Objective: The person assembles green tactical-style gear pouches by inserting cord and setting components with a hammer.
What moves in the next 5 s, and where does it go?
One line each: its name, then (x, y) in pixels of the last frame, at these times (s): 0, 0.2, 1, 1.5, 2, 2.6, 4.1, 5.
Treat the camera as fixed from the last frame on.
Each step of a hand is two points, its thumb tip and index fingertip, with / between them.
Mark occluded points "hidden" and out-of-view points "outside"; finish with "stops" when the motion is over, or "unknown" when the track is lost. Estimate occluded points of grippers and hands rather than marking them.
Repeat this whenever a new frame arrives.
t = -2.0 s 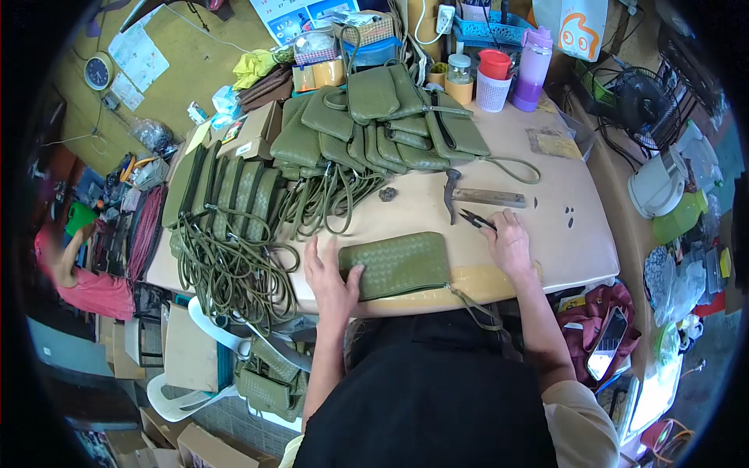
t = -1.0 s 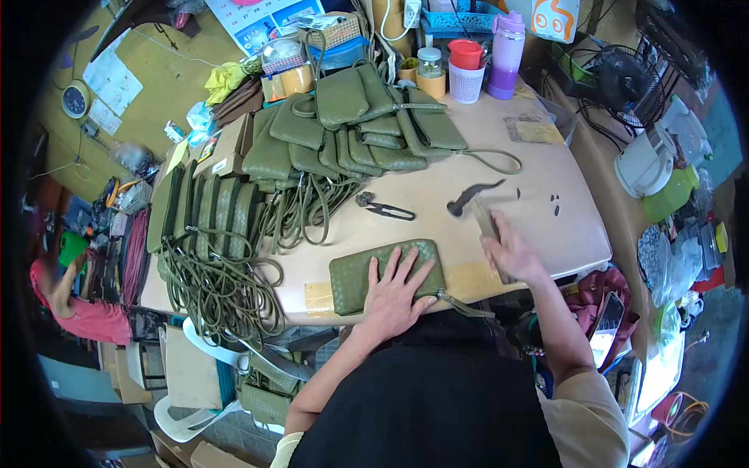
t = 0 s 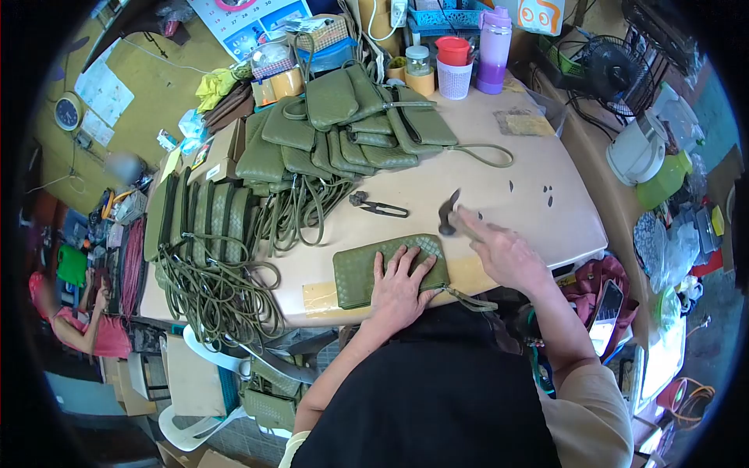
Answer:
green woven zipper pouch with wrist strap: (390, 270) (390, 271) (406, 272) (407, 271) (411, 270) (413, 269) (376, 287) (365, 293)
wooden-handled hammer: (465, 227) (454, 241) (362, 251) (359, 256) (455, 234) (469, 204) (461, 195) (461, 195)
left hand: (435, 291)/(432, 257) (436, 291)/(431, 257) (406, 305)/(390, 276) (407, 304)/(392, 275) (407, 305)/(393, 275) (379, 309)/(378, 279) (309, 277)/(307, 271) (371, 299)/(362, 276)
right hand: (472, 244)/(464, 206) (467, 252)/(457, 213) (382, 263)/(353, 242) (386, 264)/(357, 246) (469, 246)/(456, 219) (479, 226)/(470, 194) (466, 251)/(461, 245) (386, 289)/(393, 289)

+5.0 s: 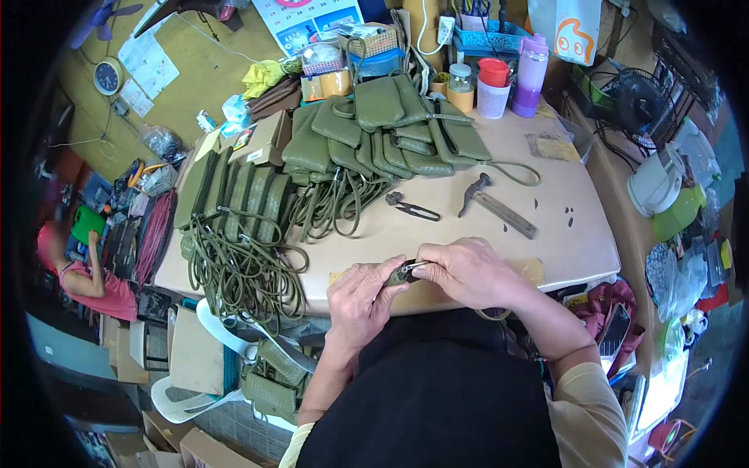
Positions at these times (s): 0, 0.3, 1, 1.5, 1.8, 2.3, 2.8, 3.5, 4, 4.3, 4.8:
green woven zipper pouch with wrist strap: (400, 276) (403, 266) (439, 259) (437, 270) (435, 237) (442, 250) (441, 246) (453, 247) (448, 252) (445, 252) (454, 248)
small dark wax lump: (394, 198) (394, 198) (394, 198) (394, 198) (394, 198) (394, 198) (392, 194) (402, 261) (427, 246) (424, 247) (418, 249)
left hand: (404, 284)/(400, 259) (345, 266)/(348, 255) (400, 268)/(395, 254) (396, 271)/(380, 256) (400, 270)/(381, 243) (411, 266)/(407, 264) (411, 267)/(409, 264) stops
right hand: (420, 273)/(425, 277) (493, 240)/(501, 249) (419, 275)/(418, 253) (424, 274)/(430, 254) (443, 252)/(436, 241) (438, 229)/(439, 222) (397, 198)/(392, 184) (410, 262)/(407, 253) (419, 259)/(421, 249) (433, 259)/(434, 252) (407, 269)/(411, 260)

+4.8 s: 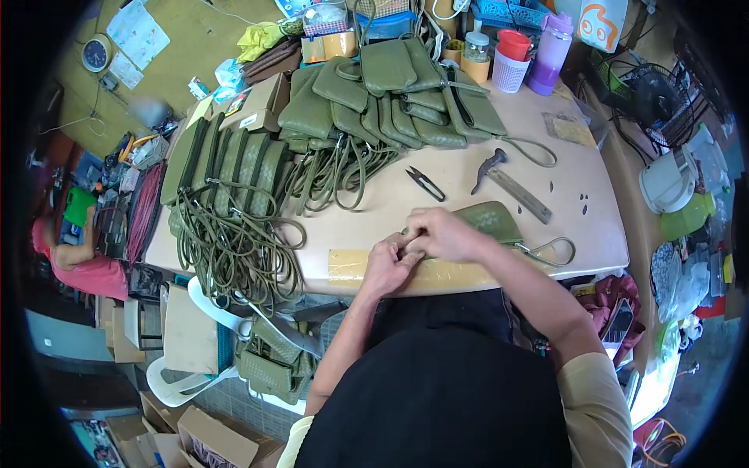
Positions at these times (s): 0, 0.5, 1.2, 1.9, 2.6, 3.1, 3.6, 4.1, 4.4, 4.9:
green woven zipper pouch with wrist strap: (466, 228) (462, 231) (439, 232) (441, 236) (448, 235) (438, 234) (445, 236) stops
small dark wax lump: (429, 227) (423, 229) (457, 233) (427, 232) (441, 238) (451, 241) (501, 234) (467, 238) (478, 241) (497, 247)
left hand: (418, 251)/(416, 246) (419, 254)/(415, 247) (405, 248)/(402, 242) (414, 249)/(401, 243) (413, 248)/(401, 241) (413, 252)/(404, 243) (425, 250)/(420, 247) (422, 252)/(418, 242) (421, 256)/(415, 236) (427, 261)/(427, 246)
right hand: (415, 249)/(420, 239) (426, 239)/(429, 233) (450, 246)/(457, 239) (426, 244)/(428, 232) (408, 252)/(413, 240) (442, 256)/(447, 245) (487, 251)/(494, 240) (458, 256)/(466, 244) (455, 251)/(459, 238) (488, 259)/(494, 249)

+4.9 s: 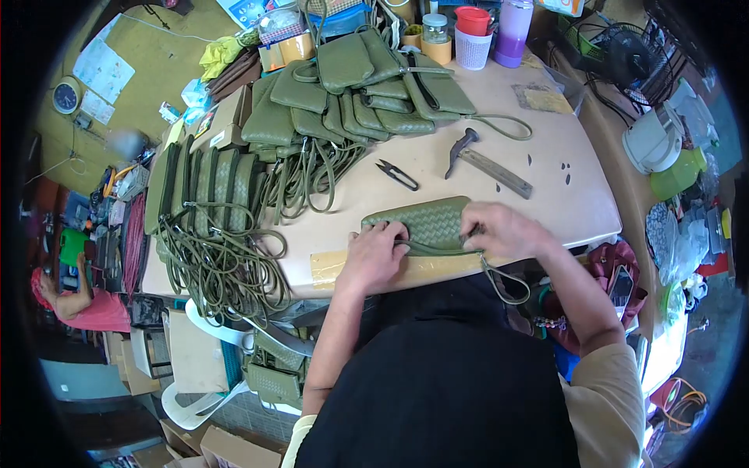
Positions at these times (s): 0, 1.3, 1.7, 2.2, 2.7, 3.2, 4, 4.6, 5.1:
green woven zipper pouch with wrist strap: (421, 228) (405, 212) (402, 225) (421, 219) (417, 220) (427, 217) stops
small dark wax lump: (473, 232) (531, 186) (500, 194) (463, 203) (430, 212) (402, 220) hidden hidden hidden
left hand: (406, 253)/(405, 238) (398, 234)/(402, 228) (378, 265)/(365, 232) (389, 241)/(384, 235) (390, 243)/(387, 224) (387, 238)/(376, 222) (387, 244)/(372, 228) (386, 244)/(374, 224) (387, 249)/(370, 204)
right hand: (468, 243)/(473, 232) (535, 194)/(530, 180) (428, 245)/(430, 232) (450, 233)/(455, 227) (422, 225)/(428, 219) (402, 224)/(394, 213) (397, 227)/(393, 226) (387, 227)/(385, 225) (393, 227)/(386, 223)

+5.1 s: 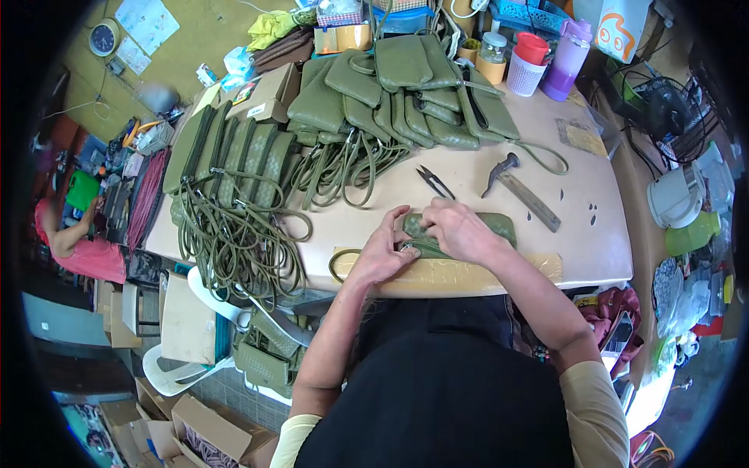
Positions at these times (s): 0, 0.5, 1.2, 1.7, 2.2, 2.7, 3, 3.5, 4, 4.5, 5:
green woven zipper pouch with wrist strap: (459, 235) (461, 237) (461, 237) (458, 235) (461, 238) (455, 237) (454, 239) (445, 242) stops
small dark wax lump: hidden hidden hidden (454, 231) (459, 241) (463, 250) hidden hidden hidden hidden hidden
left hand: (415, 256)/(406, 208) (415, 253)/(406, 213) (415, 253)/(405, 239) (420, 241)/(417, 241) (419, 239)/(416, 243) (420, 240)/(417, 244) (436, 247)/(427, 242) (423, 251)/(414, 251) (426, 254)/(415, 252) (453, 251)/(447, 249) (453, 255)/(445, 254)
right hand: (427, 236)/(421, 230) (430, 241)/(429, 235) (433, 241)/(433, 235) (451, 235)/(448, 224) (442, 246)/(444, 241) (464, 255)/(466, 250) (463, 253)/(467, 248) (470, 262)/(472, 254) (491, 263)/(494, 257) (470, 259)/(471, 249) (487, 265)/(489, 259)

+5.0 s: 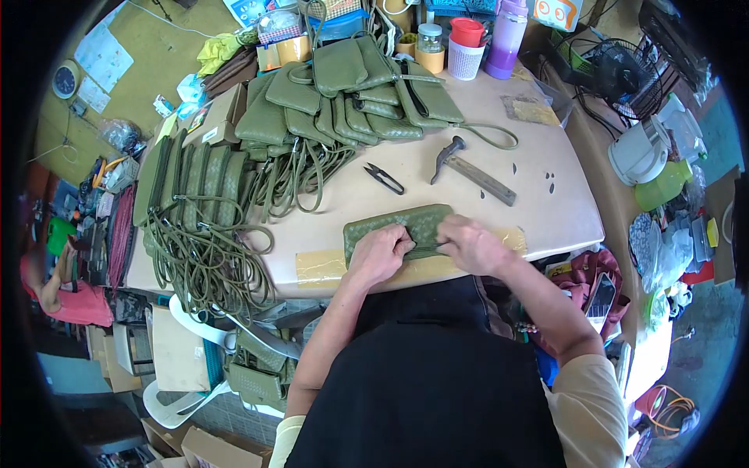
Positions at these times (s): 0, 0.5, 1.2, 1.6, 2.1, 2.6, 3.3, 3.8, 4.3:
small dark wax lump: hidden hidden (463, 236) (467, 233) (474, 218) (454, 243) (453, 242) hidden hidden
left hand: (409, 244)/(402, 245) (410, 244)/(403, 245) (409, 245)/(402, 246) (411, 246)/(402, 247) (410, 243)/(403, 244) (411, 244)/(402, 245) (411, 244)/(402, 244) (373, 262)/(362, 258) (372, 260)/(360, 259)
right hand: (443, 248)/(444, 242) (462, 252)/(464, 246) (468, 241)/(469, 233) (467, 241)/(471, 231) (475, 229)/(475, 222) (462, 240)/(463, 234) (460, 242)/(460, 234) (437, 241)/(435, 235) (418, 242)/(417, 233)

